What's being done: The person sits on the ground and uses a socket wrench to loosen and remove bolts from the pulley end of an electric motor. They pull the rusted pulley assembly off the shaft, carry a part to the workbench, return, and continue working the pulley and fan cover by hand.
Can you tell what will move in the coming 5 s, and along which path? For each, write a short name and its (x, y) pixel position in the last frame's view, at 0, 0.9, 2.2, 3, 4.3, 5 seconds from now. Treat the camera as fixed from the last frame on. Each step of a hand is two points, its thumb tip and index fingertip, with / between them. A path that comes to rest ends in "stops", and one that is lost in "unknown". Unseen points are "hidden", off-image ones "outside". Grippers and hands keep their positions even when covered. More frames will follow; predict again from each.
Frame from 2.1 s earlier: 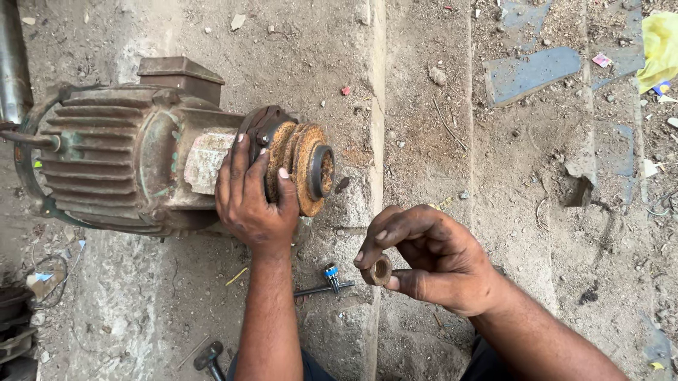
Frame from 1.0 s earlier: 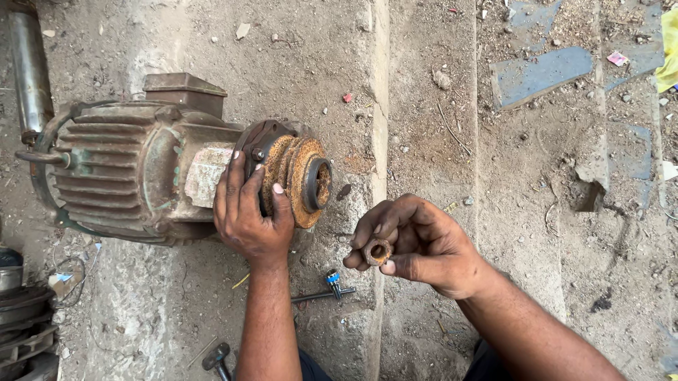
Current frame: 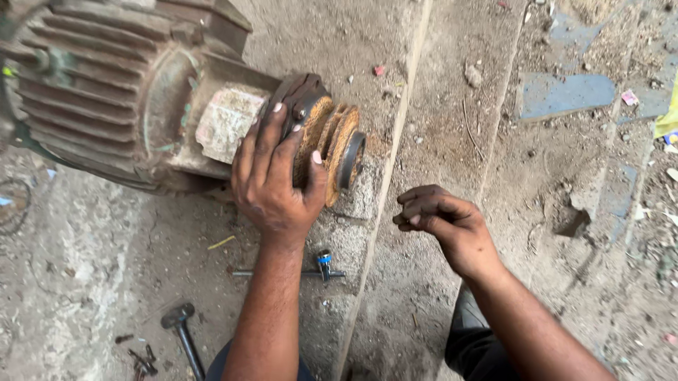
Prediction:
small rusty nut: (406, 221) hidden hidden hidden outside outside
left hand: (313, 155)/(297, 133) outside outside outside outside outside
right hand: (414, 219)/(406, 216) outside outside outside outside outside

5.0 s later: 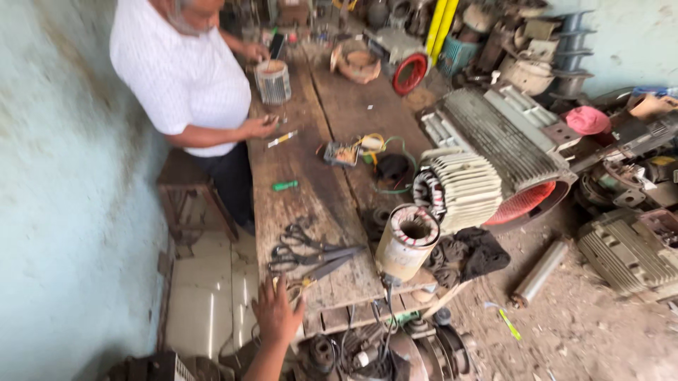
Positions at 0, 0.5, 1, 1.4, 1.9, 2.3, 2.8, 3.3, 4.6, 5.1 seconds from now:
left hand: (304, 300)/(284, 275) (318, 329)/(290, 296) (312, 326)/(288, 292) (314, 326)/(292, 293) (329, 336)/(304, 301) (327, 340)/(303, 303) (331, 347)/(305, 304) (397, 327)/(405, 328) outside/(489, 358) (426, 347)/(492, 368)
right hand: (399, 370)/(397, 355) (440, 357)/(438, 348) (440, 356)/(439, 348) (423, 369)/(423, 357) outside/(448, 364) outside outside (440, 366)/(440, 342) outside/(489, 367) outside/(507, 376)

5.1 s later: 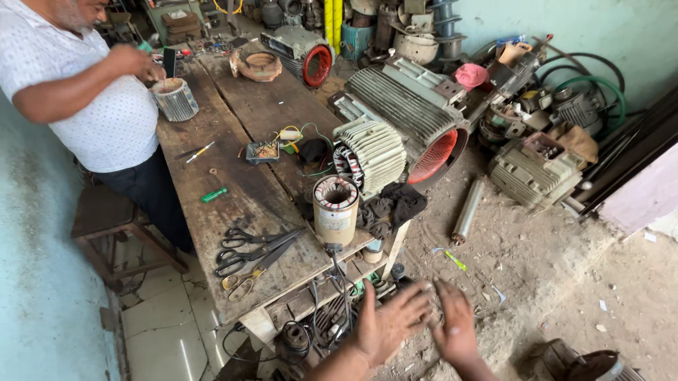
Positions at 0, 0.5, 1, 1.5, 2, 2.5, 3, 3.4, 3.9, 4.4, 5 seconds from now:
left hand: (362, 282)/(419, 281) (418, 303)/(478, 335) (561, 335)/outside outside outside outside outside outside outside outside outside
right hand: (425, 316)/(436, 285) (433, 370)/(450, 317) outside/(576, 374) outside outside outside outside outside outside outside outside

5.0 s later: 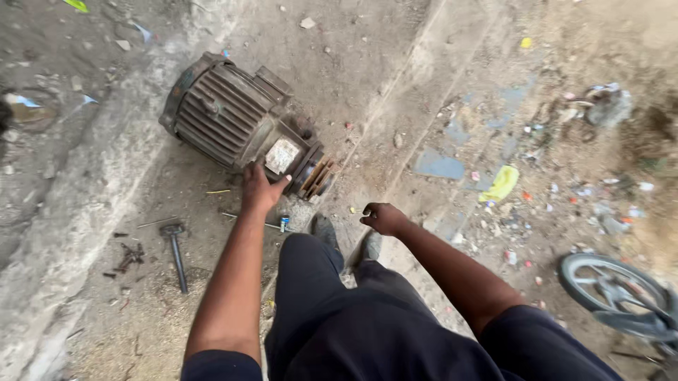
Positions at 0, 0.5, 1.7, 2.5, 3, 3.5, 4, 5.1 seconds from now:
left hand: (301, 167)/(254, 140) (304, 131)/(226, 155) (241, 117)/(176, 129) (222, 114)/(167, 118) (216, 114)/(159, 117) (213, 112)/(156, 116) (213, 113)/(158, 116) (212, 120)/(157, 124)
right hand: (345, 218)/(352, 208) (344, 217)/(344, 210) (317, 195)/(316, 179) (310, 191)/(313, 181) (303, 188)/(306, 184) (302, 188)/(306, 182) (306, 186)/(310, 182) (305, 190)/(304, 190)

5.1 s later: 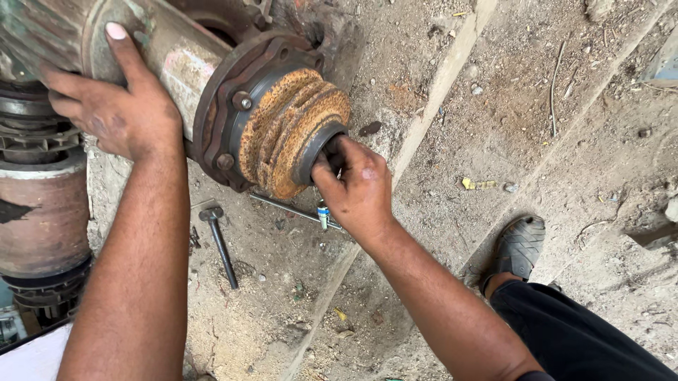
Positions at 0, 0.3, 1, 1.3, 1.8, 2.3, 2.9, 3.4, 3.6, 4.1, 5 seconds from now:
rusty pulley: (295, 133) (295, 133) (295, 133) (295, 133) (295, 133) (295, 133) (295, 133) (295, 133) (295, 133) (312, 127) (286, 135)
left hand: (120, 41)/(33, 69) (114, 41)/(28, 71) (107, 40)/(23, 71) (110, 51)/(20, 69) (109, 43)/(22, 69) (110, 50)/(22, 67) (136, 52)/(49, 71) (219, 34)/(190, 63) (204, 20)/(121, 46) (206, 20)/(126, 46) outside
right hand: (321, 159)/(325, 159) (315, 161)/(321, 153) (316, 166)/(322, 152) (313, 164)/(312, 155) (318, 161)/(324, 145) (314, 166)/(328, 145) (320, 162)/(335, 172) (382, 177)/(398, 174) (351, 172)/(355, 142) (362, 170)/(328, 125) (323, 175)/(324, 104)

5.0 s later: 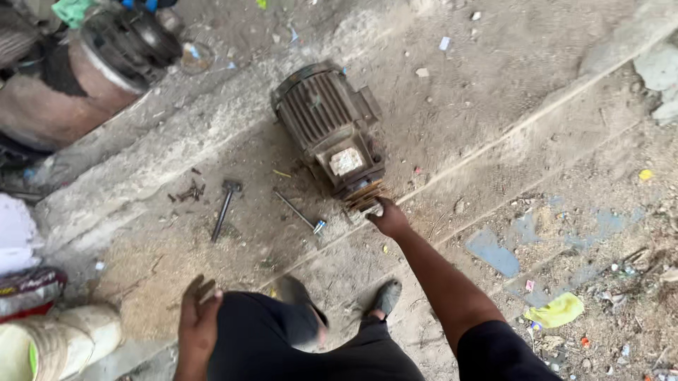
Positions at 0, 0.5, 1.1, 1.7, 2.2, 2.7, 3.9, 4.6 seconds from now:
left hand: (223, 293)/(205, 274) (249, 282)/(257, 263) (192, 258)/(245, 247) (191, 250)/(245, 244) (197, 249)/(248, 244) (202, 239)/(251, 235) (251, 203)/(273, 198) (253, 199)/(276, 196)
right hand: (361, 214)/(372, 190) (360, 194)/(366, 181) (364, 194)/(380, 184) (386, 196)/(395, 185) (378, 190)/(373, 190) (376, 240)/(380, 223) (432, 270)/(440, 272) (406, 282)/(417, 281)

